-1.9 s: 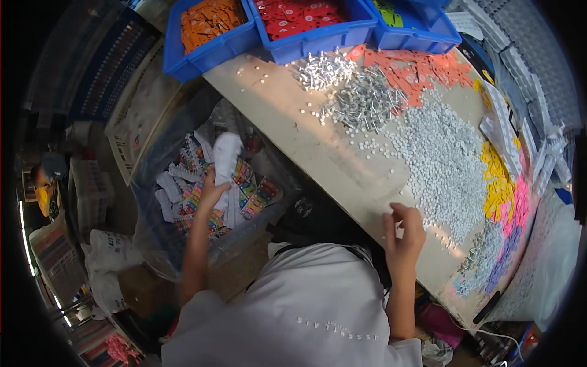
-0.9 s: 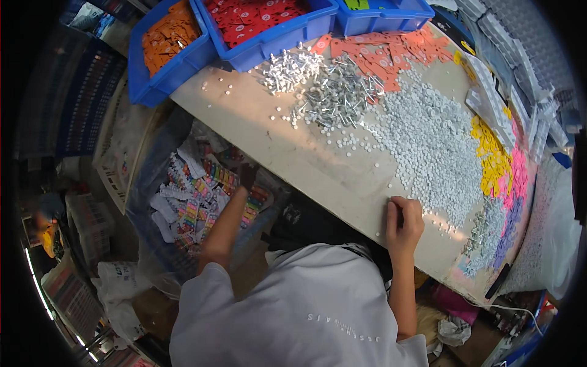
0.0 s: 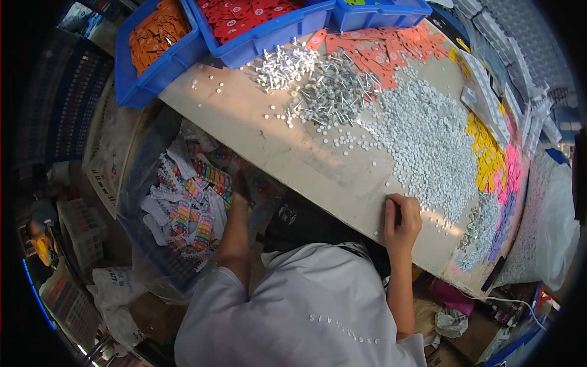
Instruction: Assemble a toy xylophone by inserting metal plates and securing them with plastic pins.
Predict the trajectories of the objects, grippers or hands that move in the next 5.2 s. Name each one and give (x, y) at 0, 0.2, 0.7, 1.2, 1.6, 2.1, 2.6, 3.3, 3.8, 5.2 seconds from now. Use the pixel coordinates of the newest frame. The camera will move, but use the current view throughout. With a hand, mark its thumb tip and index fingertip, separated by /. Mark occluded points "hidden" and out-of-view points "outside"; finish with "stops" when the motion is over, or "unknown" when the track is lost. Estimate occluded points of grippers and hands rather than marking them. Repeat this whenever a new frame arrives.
white plastic xylophone base: (482, 87) (482, 87) (482, 87) (482, 87) (482, 84) (491, 90) (416, 177) (426, 191) stops
left hand: (238, 169)/(243, 162) (248, 171)/(248, 166) (267, 190)/(260, 182) (230, 167)/(228, 162) (321, 177)/(320, 167) (390, 166)/(388, 151) (397, 182)/(394, 142) (399, 186)/(408, 157) (367, 103)/(376, 100) (427, 159)/(432, 153)
right hand: (389, 201)/(392, 199) (391, 200)/(393, 198) (389, 202)/(391, 200) (402, 209)/(408, 205) (477, 124)/(493, 115) (478, 141)/(495, 144) (374, 236)/(395, 224) (465, 221)/(471, 212) (451, 191)/(455, 184) (467, 209)/(469, 206)

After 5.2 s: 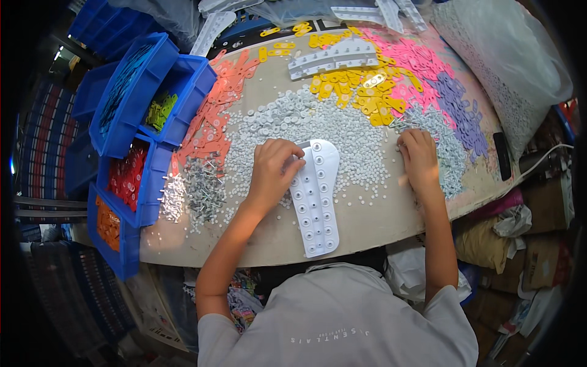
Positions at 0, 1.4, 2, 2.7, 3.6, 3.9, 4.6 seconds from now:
silver metal pin: hidden (254, 168) (308, 185) (311, 193) stops
silver metal pin: hidden hidden hidden hidden (244, 186) (285, 211) (322, 215)
left hand: (301, 164)/(299, 157) (254, 169)/(251, 162) (304, 189)/(300, 182) (232, 173)/(231, 166) (239, 190)/(239, 181) (287, 214)/(277, 206) (322, 217)/(316, 217)
right hand: (403, 147)/(402, 142) (316, 182)/(309, 176) (368, 155)/(360, 140) (402, 152)/(405, 148) (323, 209)/(323, 205) (324, 202)/(325, 183) (401, 149)/(399, 135)

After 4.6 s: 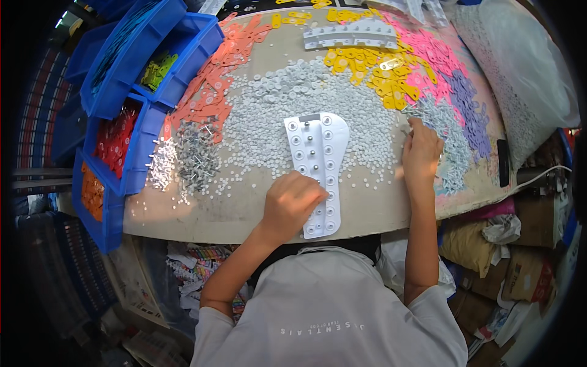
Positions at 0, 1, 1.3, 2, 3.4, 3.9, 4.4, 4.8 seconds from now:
silver metal pin: hidden (223, 163) (292, 203) (322, 222) (320, 232) stops
left hand: (323, 197)/(318, 196) (224, 168)/(219, 164) (290, 206)/(285, 200) (320, 229)/(316, 223) (299, 95)/(299, 93) (297, 120)/(296, 116) (301, 130)/(298, 127) (297, 119)/(294, 116)
right hand: (409, 137)/(409, 123) (326, 215)/(323, 208) (327, 220)/(322, 212) (342, 216)/(327, 203) (328, 94)/(331, 91) (337, 128)/(335, 124) (336, 129)/(337, 124) (342, 124)/(341, 119)

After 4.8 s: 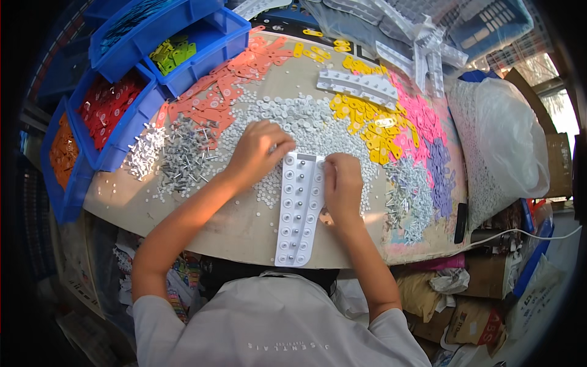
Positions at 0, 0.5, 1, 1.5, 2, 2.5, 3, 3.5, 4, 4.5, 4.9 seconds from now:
left hand: (291, 149)/(288, 146) (293, 129)/(293, 125) (289, 129)/(291, 124) (286, 179)/(288, 174) (286, 176)/(286, 171) (297, 134)/(299, 129) (306, 126)/(306, 123) (273, 135)/(273, 133) (277, 158)/(277, 154) (287, 188)/(290, 182) (289, 191)/(288, 186)
right hand: (329, 164)/(330, 160) (330, 117)/(331, 115) (326, 124)/(331, 122) (321, 180)/(323, 174) (321, 183)/(319, 176) (339, 147)/(338, 141) (330, 122)/(331, 120) (322, 188)/(322, 184) (317, 194)/(319, 187) stops

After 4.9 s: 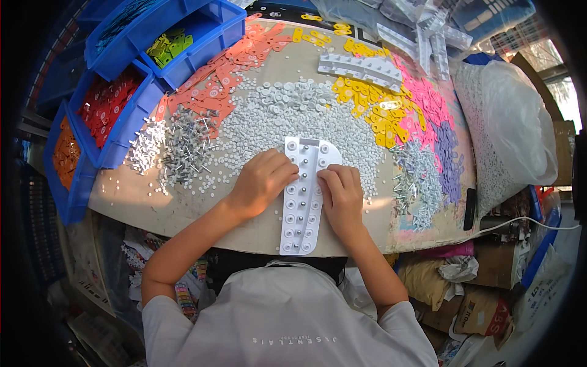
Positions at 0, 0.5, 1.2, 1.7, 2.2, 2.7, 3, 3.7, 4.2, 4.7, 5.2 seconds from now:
left hand: (293, 177)/(293, 172) (283, 153)/(283, 150) (275, 133)/(274, 126) (288, 193)/(290, 188) (293, 193)/(290, 187) (287, 131)/(284, 128) (291, 112)/(291, 110) (276, 154)/(277, 148) (288, 208)/(292, 203) (290, 208)/(287, 202) (287, 175)/(290, 169)
right hand: (322, 181)/(323, 174) (328, 180)/(331, 175) (323, 109)/(324, 104) (330, 124)/(332, 121) (322, 195)/(322, 188) (322, 198)/(320, 187) (325, 198)/(322, 187) (336, 105)/(338, 102) (343, 146)/(343, 141) (320, 209)/(320, 204) (317, 209)/(318, 203)

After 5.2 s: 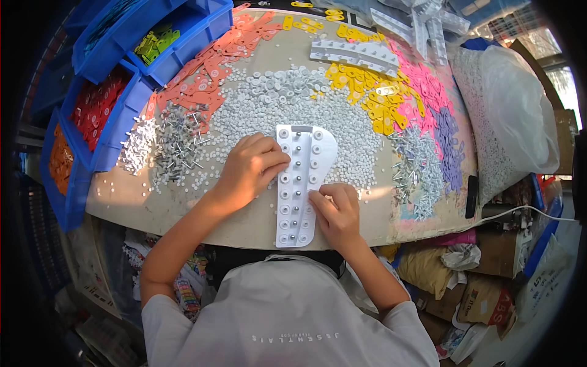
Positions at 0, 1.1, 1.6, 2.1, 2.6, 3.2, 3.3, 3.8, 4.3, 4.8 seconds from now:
left hand: (281, 167)/(284, 161) (269, 101)/(268, 95) (260, 136)/(259, 128) (276, 193)/(277, 186) (286, 217)/(287, 212) (286, 212)/(284, 207) (285, 207)/(284, 202) (269, 100)/(269, 96) (261, 128)/(259, 121) (284, 227)/(287, 221)
right hand: (314, 200)/(315, 194) (345, 128)/(346, 120) (324, 82)/(325, 80) (335, 90)/(337, 88) (315, 213)/(314, 208) (311, 211)/(313, 206) (312, 210)/(314, 205) (350, 157)/(350, 151) (327, 91)/(327, 85) (332, 156)/(336, 151)

